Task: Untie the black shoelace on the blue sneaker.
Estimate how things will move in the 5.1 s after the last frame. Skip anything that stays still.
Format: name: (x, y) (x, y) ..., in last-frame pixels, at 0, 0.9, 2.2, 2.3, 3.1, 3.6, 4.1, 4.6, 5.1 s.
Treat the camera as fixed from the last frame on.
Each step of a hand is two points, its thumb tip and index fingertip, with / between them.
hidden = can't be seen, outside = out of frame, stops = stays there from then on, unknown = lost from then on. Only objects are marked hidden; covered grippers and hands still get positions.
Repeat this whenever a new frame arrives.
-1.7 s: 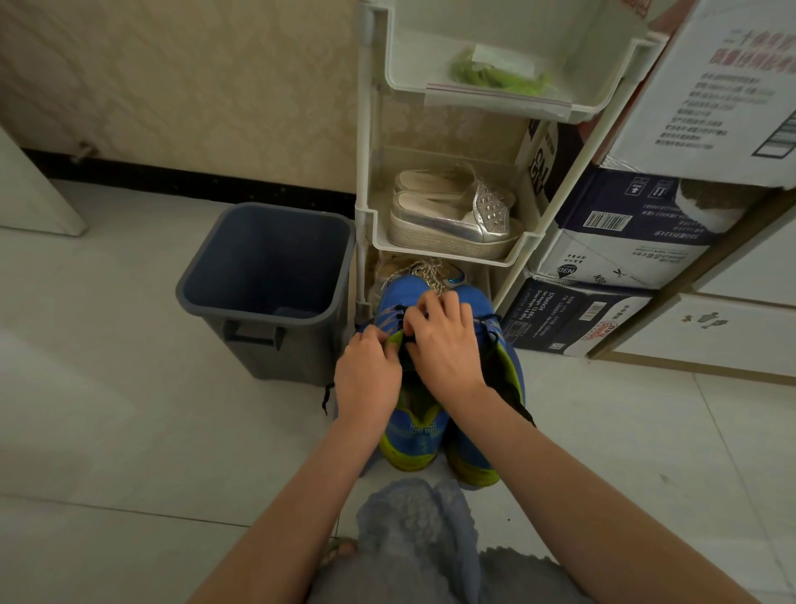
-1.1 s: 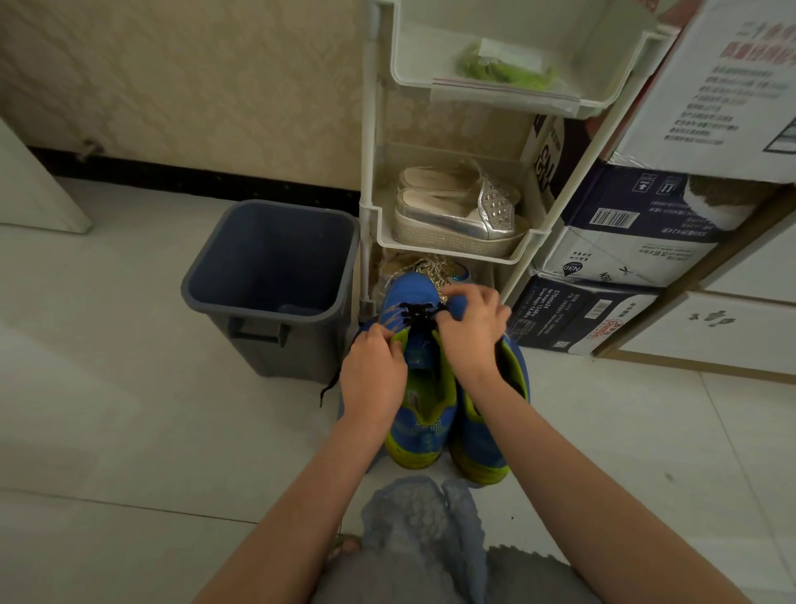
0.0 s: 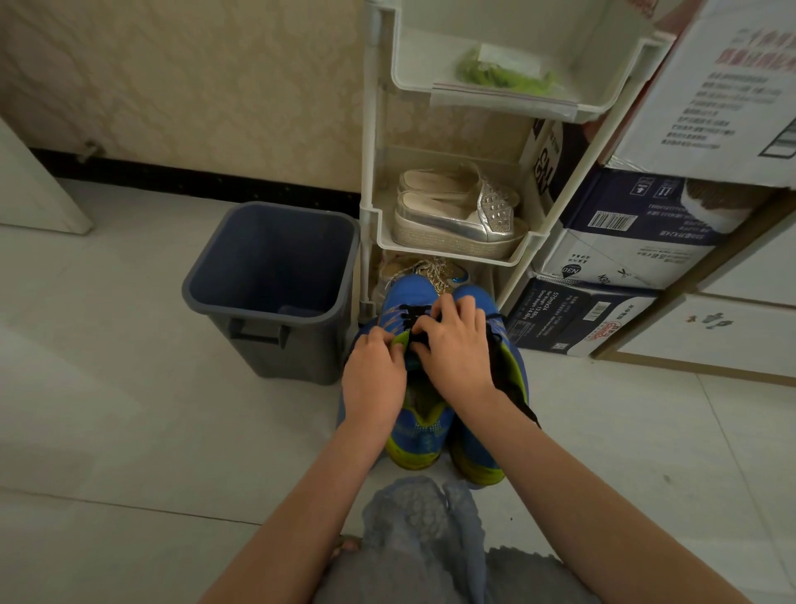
black shoelace: (414, 315) (411, 317) (419, 317) (417, 321) (424, 315) (435, 318) (425, 303) (420, 284) (411, 289)
blue sneaker with green trim: (417, 381) (416, 381) (417, 376) (416, 377) (421, 372) (422, 367) stops
left hand: (396, 337)/(390, 334) (397, 338)/(394, 340) (382, 315)/(384, 312) (373, 331)/(378, 322) (393, 294)/(403, 307) (428, 304)/(409, 314) (406, 271)/(418, 288) (422, 289)/(416, 282) (389, 238)/(408, 264)
right hand: (419, 347)/(424, 335) (416, 344)/(421, 331) (442, 335)/(455, 339) (439, 336)/(453, 338) (436, 349)/(461, 349) (436, 344)/(448, 341) (421, 309)/(425, 323) (419, 257)/(406, 257) (408, 309)/(413, 313)

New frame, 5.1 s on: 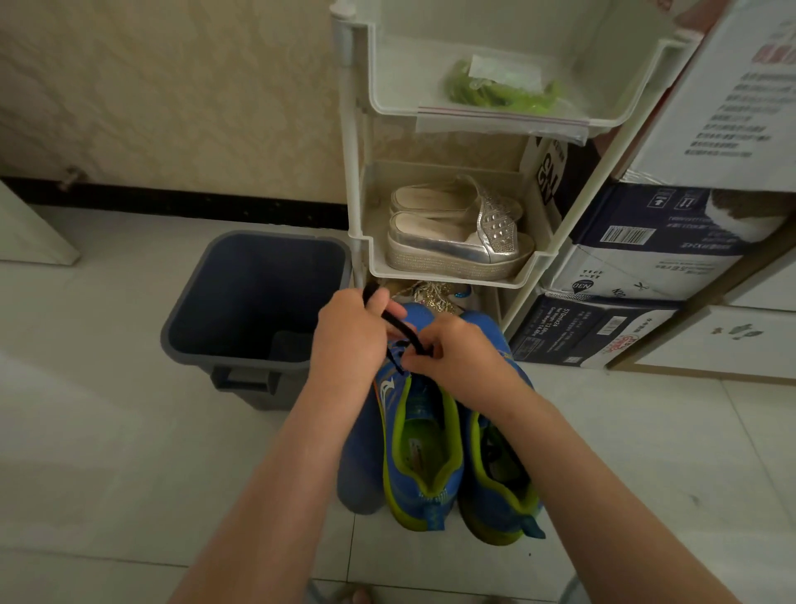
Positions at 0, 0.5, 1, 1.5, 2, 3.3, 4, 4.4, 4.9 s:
black shoelace: (407, 336) (413, 343) (409, 344) (416, 354) (409, 350) (407, 360) (410, 348) (420, 353) (411, 360)
left hand: (378, 283)/(401, 310) (389, 290)/(389, 312) (418, 403)/(386, 379) (399, 413)/(386, 400) (384, 327)/(369, 328) (388, 390)/(384, 392) (396, 394)/(389, 396) (396, 394)/(386, 393) (397, 389)/(387, 388)
right hand: (405, 357)/(410, 359) (417, 338)/(420, 345) (422, 337)/(422, 342) (451, 319)/(449, 311) (424, 369)/(414, 371) (397, 385)/(401, 372) (434, 350)/(417, 347) (460, 327)/(459, 327) (405, 377)/(409, 360)

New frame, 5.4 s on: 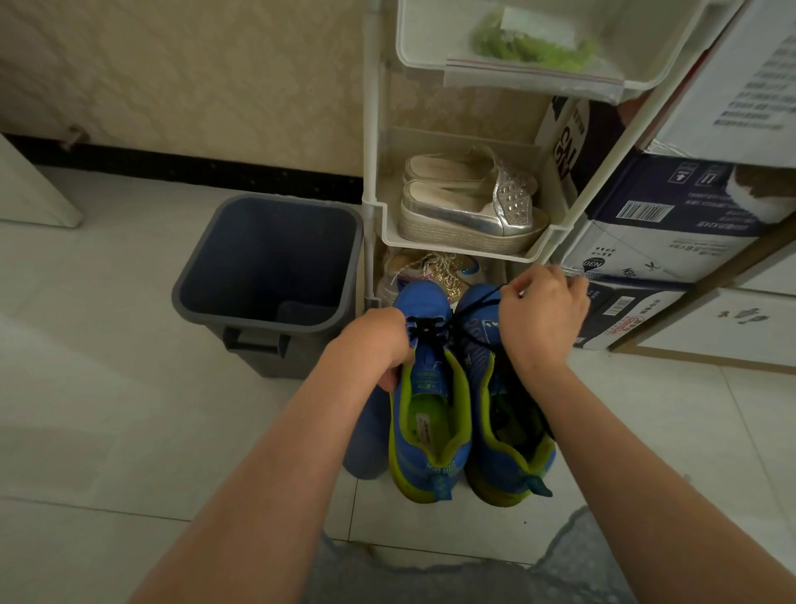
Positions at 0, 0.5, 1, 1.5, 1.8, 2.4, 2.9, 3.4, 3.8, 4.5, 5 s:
left hand: (409, 359)/(399, 362) (414, 333)/(399, 330) (426, 335)/(434, 326) (410, 316)/(431, 310) (433, 339)/(432, 329) (399, 294)/(409, 305) (359, 254)/(380, 255) (402, 234)/(422, 234) (410, 244)/(433, 225) (434, 367)/(411, 357) (425, 350)/(413, 340)
right hand: (521, 283)/(519, 283) (473, 307)/(493, 298) (463, 354)/(472, 355) (465, 361)/(470, 361) (458, 359)/(467, 362) (452, 361)/(464, 377) (455, 362)/(468, 376) (451, 363)/(467, 376) (447, 358)/(464, 370) (452, 292)/(440, 298) (449, 298)/(452, 281)

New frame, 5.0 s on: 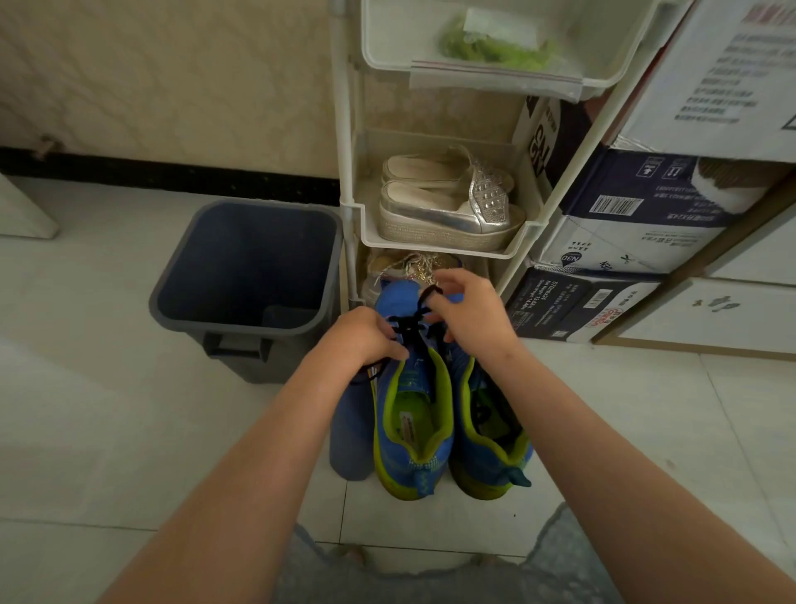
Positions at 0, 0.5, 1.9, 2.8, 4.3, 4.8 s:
left hand: (406, 349)/(394, 339) (413, 341)/(389, 329) (389, 365)/(379, 362) (387, 358)/(381, 357) (391, 370)/(369, 349) (392, 367)/(374, 360)
right hand: (428, 296)/(431, 280) (422, 313)/(415, 318) (408, 330)/(402, 323) (404, 325)/(398, 322) (397, 333)/(398, 326) (510, 269)/(504, 272)

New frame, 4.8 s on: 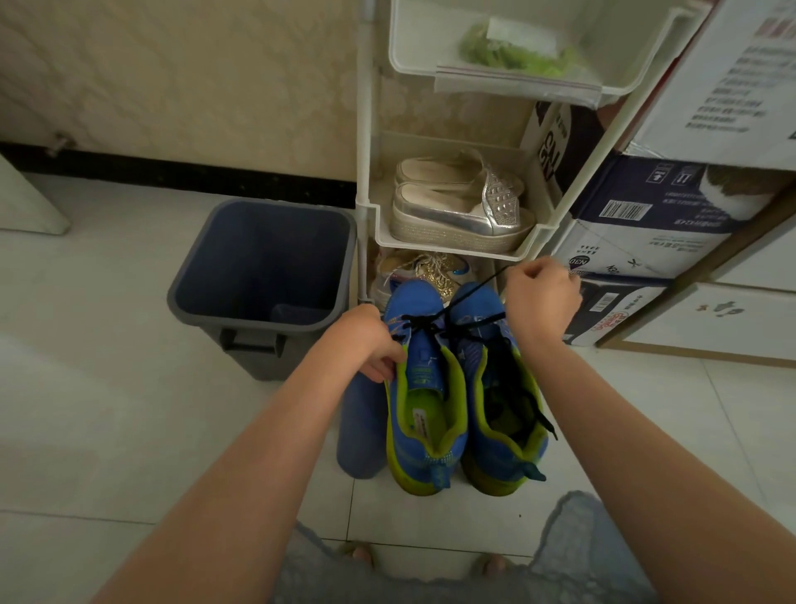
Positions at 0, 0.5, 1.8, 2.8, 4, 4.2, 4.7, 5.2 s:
black shoelace: (434, 320) (418, 327) (443, 322) (440, 322) (430, 319) (434, 321) (432, 318) (425, 319)
left hand: (408, 363)/(388, 356) (409, 362)/(393, 357) (415, 318)/(416, 318) (398, 293)/(407, 298) (371, 256)/(384, 246) (383, 251)/(397, 249) (417, 278)/(414, 282) (362, 241)/(369, 243)
right hand: (524, 269)/(517, 272) (413, 334)/(415, 321) (442, 356)/(458, 352) (446, 356)/(455, 351) (447, 356)/(459, 353) stops

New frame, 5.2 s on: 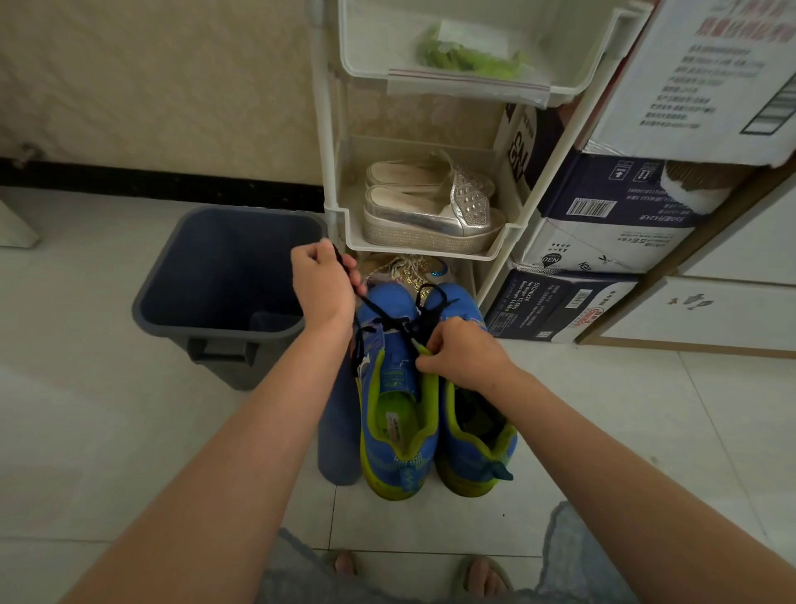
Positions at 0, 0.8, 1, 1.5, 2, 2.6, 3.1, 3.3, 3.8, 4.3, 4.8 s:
black shoelace: (393, 321) (399, 323) (408, 323) (385, 323) (405, 316) (390, 323) (392, 323) (387, 326) (425, 311) (392, 327) (416, 305)
left hand: (326, 245)/(334, 247) (334, 262)/(325, 267) (358, 321)/(354, 314) (395, 355)/(363, 345) (377, 351)/(361, 355) (384, 352)/(363, 354) stops
right hand: (416, 357)/(433, 355) (417, 356)/(434, 355) (413, 356)/(433, 352) (390, 311)/(380, 302) (433, 294)/(433, 296) (405, 303)/(404, 304) (388, 316)/(383, 307) (388, 315)/(389, 313) (522, 263)/(518, 266) (385, 325)/(385, 309) (467, 267)/(465, 273)

